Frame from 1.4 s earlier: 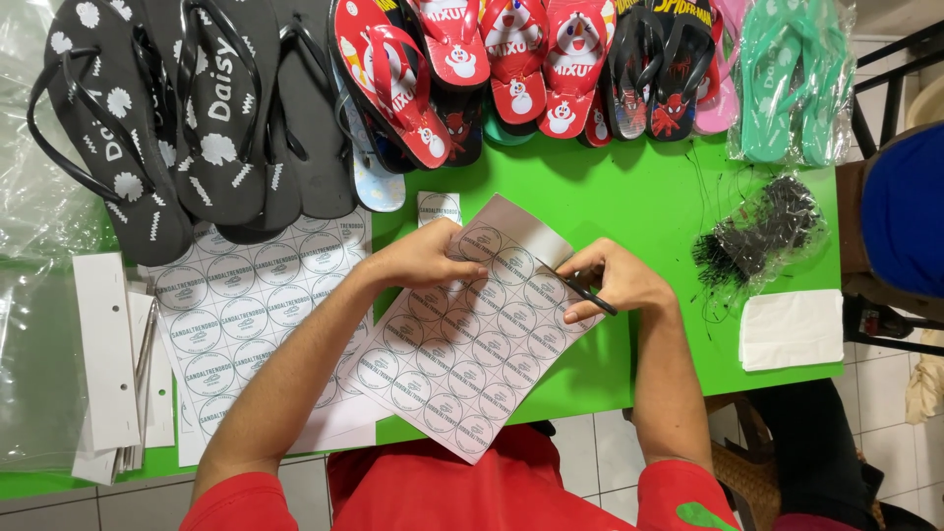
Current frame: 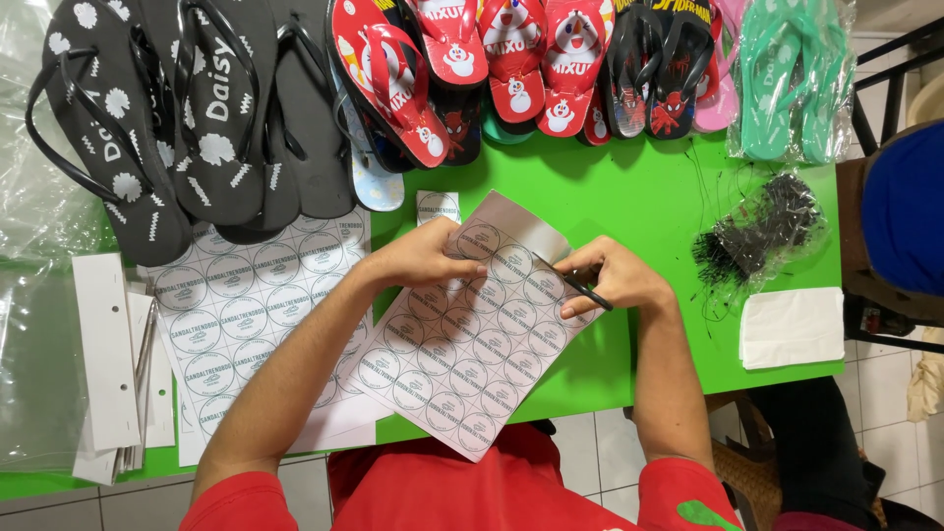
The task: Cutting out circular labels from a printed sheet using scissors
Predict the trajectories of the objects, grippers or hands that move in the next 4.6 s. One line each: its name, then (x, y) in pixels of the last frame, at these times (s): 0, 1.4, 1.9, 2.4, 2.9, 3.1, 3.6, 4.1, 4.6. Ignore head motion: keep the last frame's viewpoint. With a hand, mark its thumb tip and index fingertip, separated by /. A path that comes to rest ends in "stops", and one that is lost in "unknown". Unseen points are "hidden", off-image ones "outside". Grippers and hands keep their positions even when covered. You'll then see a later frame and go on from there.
right hand: (557, 317)/(544, 283) (559, 317)/(542, 277) (561, 318)/(545, 278) (557, 319)/(561, 296) (556, 320)/(561, 297) (554, 319)/(564, 298) (555, 319)/(554, 294) stops

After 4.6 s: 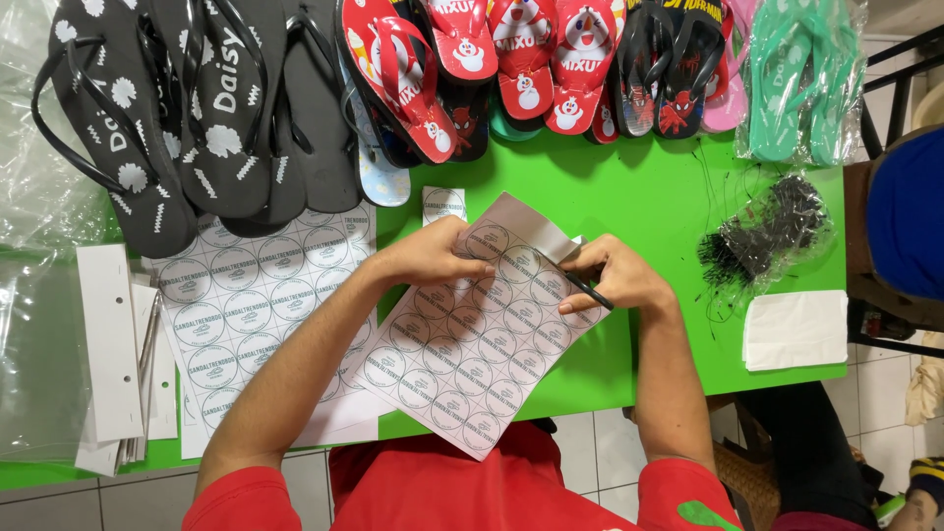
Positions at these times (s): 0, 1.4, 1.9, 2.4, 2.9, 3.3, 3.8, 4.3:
right hand: (561, 313)/(557, 287) (554, 317)/(572, 296) (554, 316)/(586, 295) (555, 316)/(586, 296) (555, 317)/(584, 297) (557, 318)/(561, 295) (557, 315)/(551, 288) (559, 316)/(583, 296)

